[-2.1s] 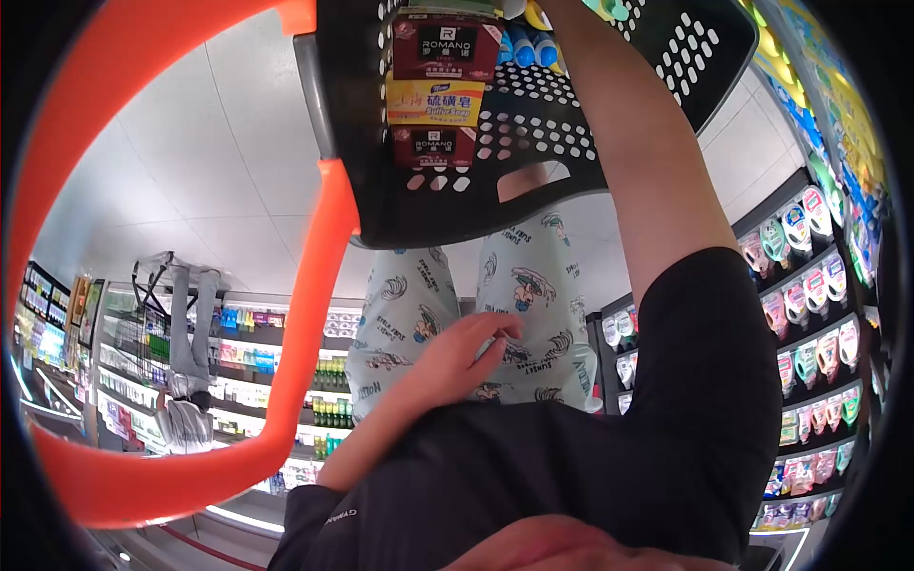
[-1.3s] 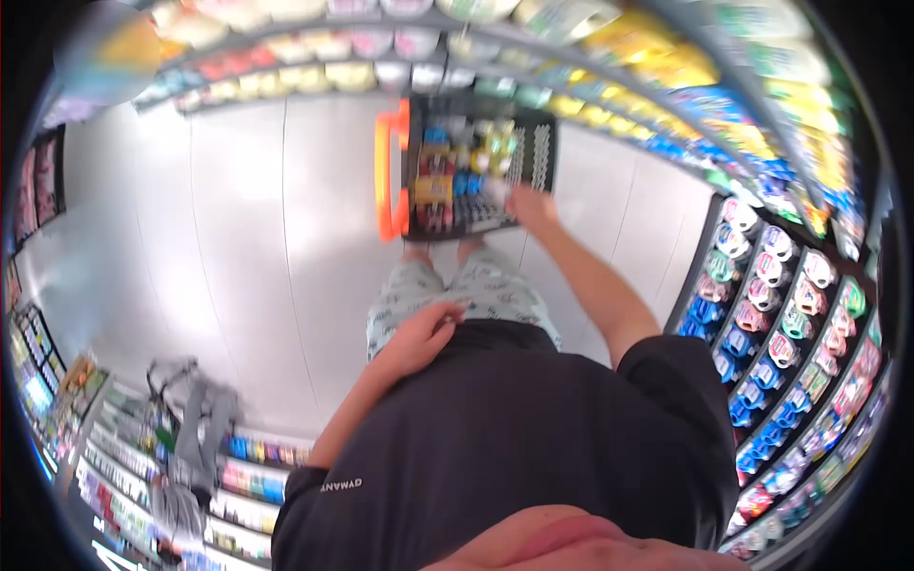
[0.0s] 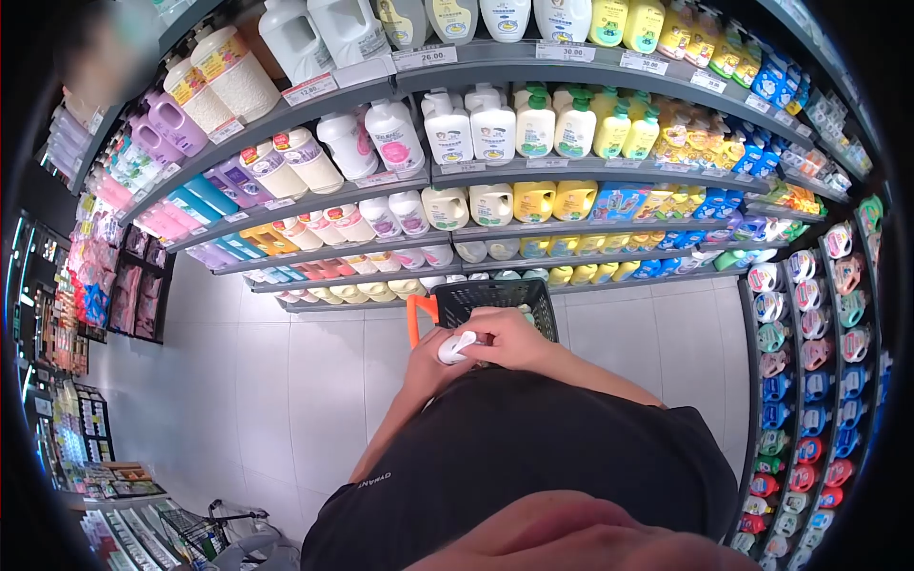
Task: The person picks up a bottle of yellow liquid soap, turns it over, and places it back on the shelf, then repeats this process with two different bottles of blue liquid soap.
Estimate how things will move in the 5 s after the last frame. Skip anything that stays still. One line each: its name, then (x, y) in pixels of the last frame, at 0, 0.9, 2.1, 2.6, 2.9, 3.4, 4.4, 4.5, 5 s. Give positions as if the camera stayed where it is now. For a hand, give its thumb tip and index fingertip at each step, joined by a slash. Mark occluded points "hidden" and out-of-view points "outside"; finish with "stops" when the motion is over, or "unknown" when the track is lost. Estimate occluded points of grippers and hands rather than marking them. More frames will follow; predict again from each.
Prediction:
white pump bottle: (457, 348) (512, 240) (513, 26) (515, 25) (514, 25) (510, 10) stops
left hand: (474, 361)/(464, 340) (524, 258)/(504, 229) (506, 16)/outside (503, 24)/(491, 5) (502, 23)/(492, 6) (540, 154)/(532, 118) (510, 381)/(511, 378) stops
right hand: (468, 352)/(459, 338) (583, 294)/(578, 266) (632, 315)/(615, 310) (635, 322)/(619, 317) (632, 325)/(615, 322) (607, 327)/(594, 327) (520, 345)/(527, 344) (517, 334)/(525, 332) (511, 312)/(513, 312)

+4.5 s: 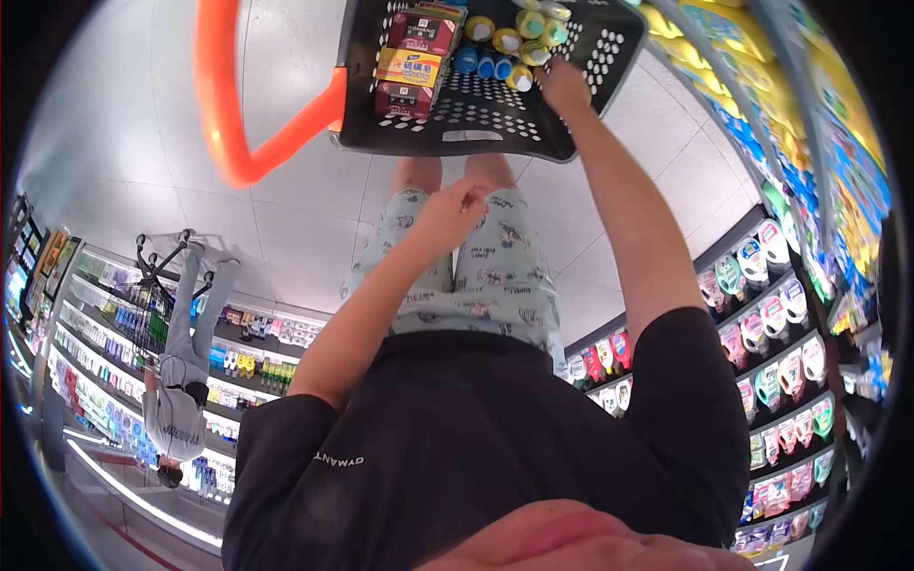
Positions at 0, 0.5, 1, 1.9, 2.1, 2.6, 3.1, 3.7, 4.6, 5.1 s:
translucent bottle with yellow pump: hidden hidden (521, 14) outside outside outside outside outside outside outside
left hand: (480, 204)/(487, 192) (483, 187)/(490, 179) (491, 229)/(501, 211) outside outside outside unknown
right hand: (535, 70)/(550, 70) (538, 7)/(540, 9) (540, 36)/(548, 24) unknown

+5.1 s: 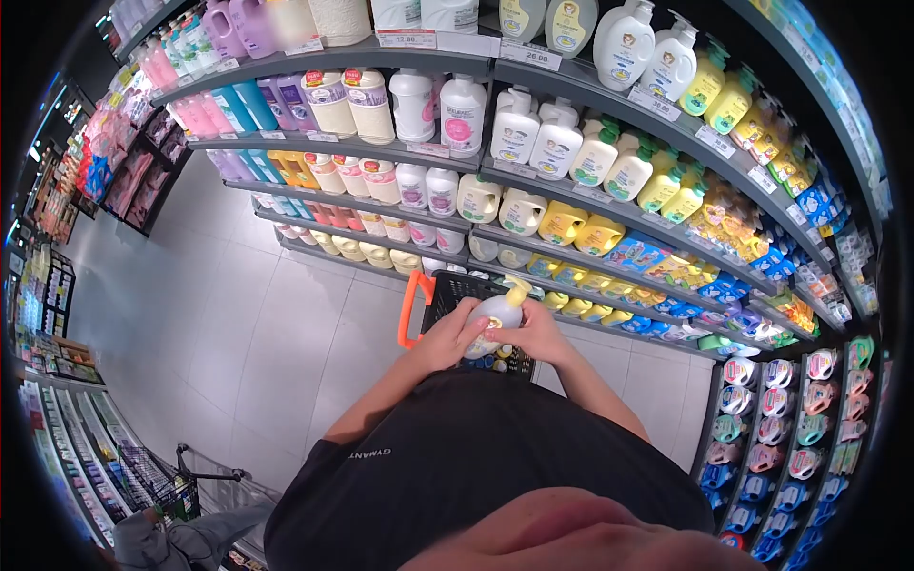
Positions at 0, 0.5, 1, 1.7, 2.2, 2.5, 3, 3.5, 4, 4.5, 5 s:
translucent bottle with yellow pump: (494, 321) (539, 12) (514, 13) stops
translucent bottle with yellow pump: hidden hidden hidden hidden hidden hidden hidden hidden hidden (492, 310) (475, 343)
left hand: (484, 320)/(483, 308) (470, 340)/(470, 308) (463, 358)/(465, 328) (474, 377)/(479, 343) (477, 377)/(485, 355) (473, 369)/(478, 359) (486, 385)/(493, 382) (491, 396)/(496, 395) (489, 393)/(494, 393) (490, 368)/(492, 360) (480, 366)/(479, 340)
right hand: (491, 332)/(493, 310) (533, 23)/outside (508, 14)/outside (514, 13)/outside (547, 10)/outside (539, 199)/(532, 191) (516, 333)/(520, 332) (513, 319)/(515, 317) (509, 315)/(513, 314) (504, 318)/(505, 314) (492, 336)/(498, 332)

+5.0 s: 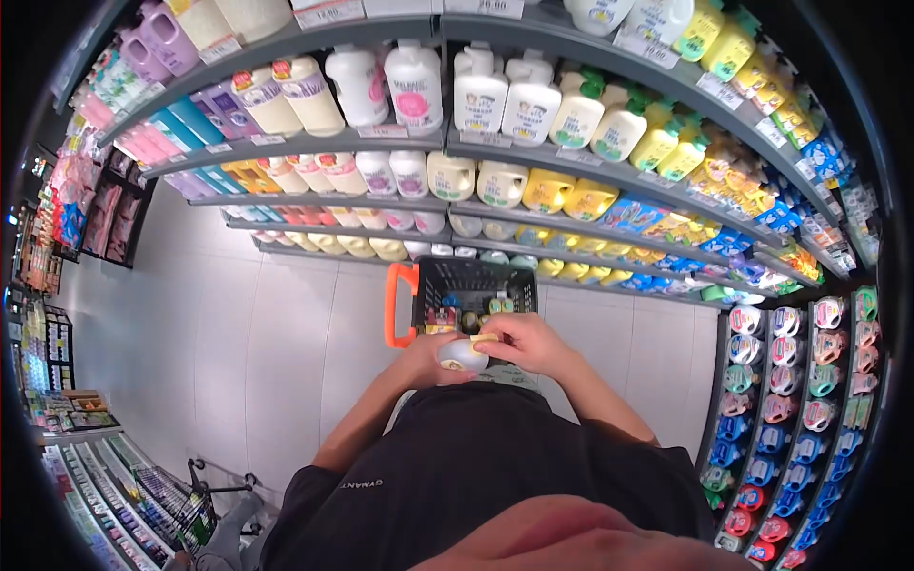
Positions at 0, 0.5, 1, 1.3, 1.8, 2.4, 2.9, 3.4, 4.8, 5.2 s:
black shopping basket with orange handle: (474, 300) (474, 300) (474, 300) (474, 300) (474, 300) (474, 300) (474, 300) (474, 300) (467, 315) (469, 317)
translucent bottle with yellow pump: (463, 355) (463, 366) (451, 335) (479, 330) (562, 150) outside outside outside hidden hidden
left hand: (472, 378)/(468, 346) (477, 384)/(471, 349) (471, 358)/(463, 319) (490, 350)/(483, 299) (477, 340)/(437, 259) (434, 359)/(407, 298) (431, 362)/(412, 311) (430, 368)/(419, 320) (405, 331)/(381, 308) (398, 334)/(383, 307)
right hand: (479, 350)/(486, 343) (473, 351)/(491, 348) (478, 351)/(477, 331) (492, 360)/(482, 330) (531, 203)/(529, 160) outside outside outside (563, 412)/(562, 415) (565, 448)/(564, 450)

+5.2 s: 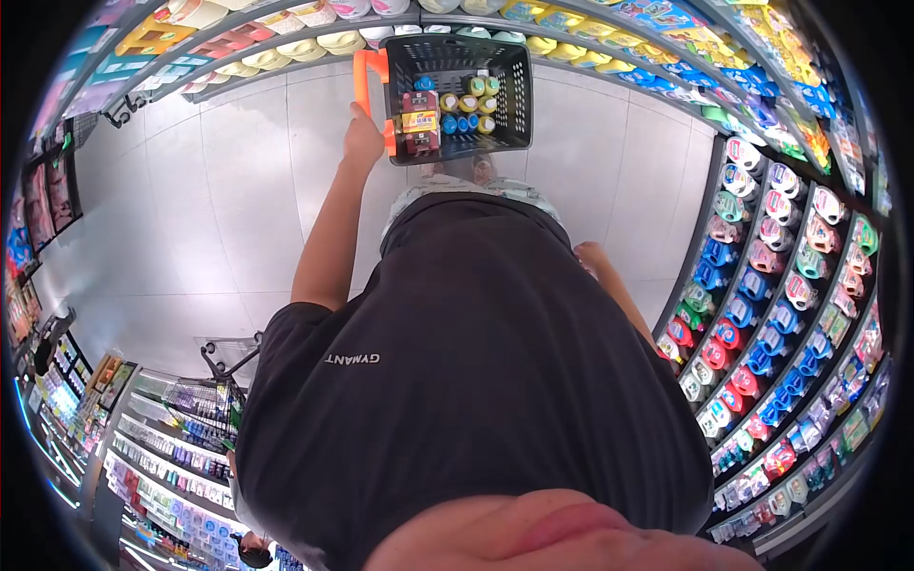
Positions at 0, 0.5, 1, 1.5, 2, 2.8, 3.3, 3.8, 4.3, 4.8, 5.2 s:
black shopping basket with orange handle: (457, 100) (503, 104) (577, 107) (608, 116) (623, 115) (679, 115) stops
yellow bottle with green pump: (491, 86) (491, 86) (491, 86) (491, 86) (491, 86) (491, 86) (543, 92) (530, 90) (552, 104) (632, 121) (655, 76)
left hand: (374, 134)/(348, 105) (392, 126)/(371, 98) (436, 118)/(418, 87) (469, 114)/(452, 81) (489, 116)/(467, 83) (555, 157)/(545, 130) (564, 157)/(561, 142) (563, 155)/(563, 143) (582, 143)/(584, 142) (691, 141)/(701, 133) (748, 159)/(737, 104)
right hand: (576, 250)/(573, 250) (599, 218)/(594, 219) (629, 220)/(624, 221) (621, 227)/(619, 215) (625, 216)/(619, 217) (590, 146)/(588, 146) (540, 93)/(549, 88) (534, 85)/(541, 79) (604, 100)/(595, 88) (785, 155)/(791, 131) (751, 153)/(746, 115)

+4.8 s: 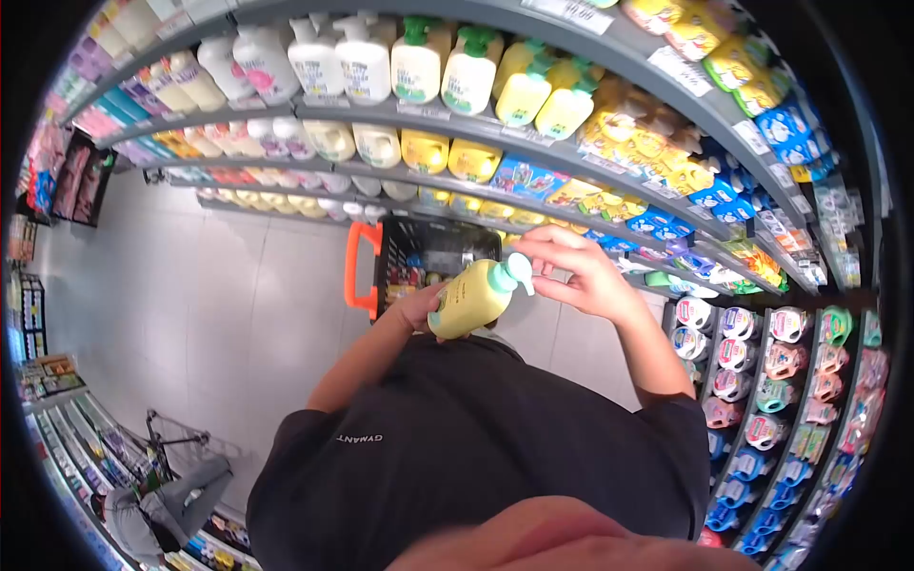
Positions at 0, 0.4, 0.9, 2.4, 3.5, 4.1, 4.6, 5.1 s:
yellow bottle with green pump: (476, 297) (505, 268) outside outside outside outside outside hidden
left hand: (438, 301)/(483, 293) (485, 304)/(484, 248) (437, 293)/(449, 268) (421, 313)/(431, 297) (472, 307)/(478, 302) (460, 306)/(471, 293) (451, 305)/(460, 296) (440, 329)/(446, 324)
right hand: (537, 284)/(517, 249) (487, 296)/(494, 256) outside (480, 249)/(475, 238) (461, 312)/(440, 296) (452, 300)/(439, 285) (469, 300)/(446, 289) (462, 313)/(464, 310)

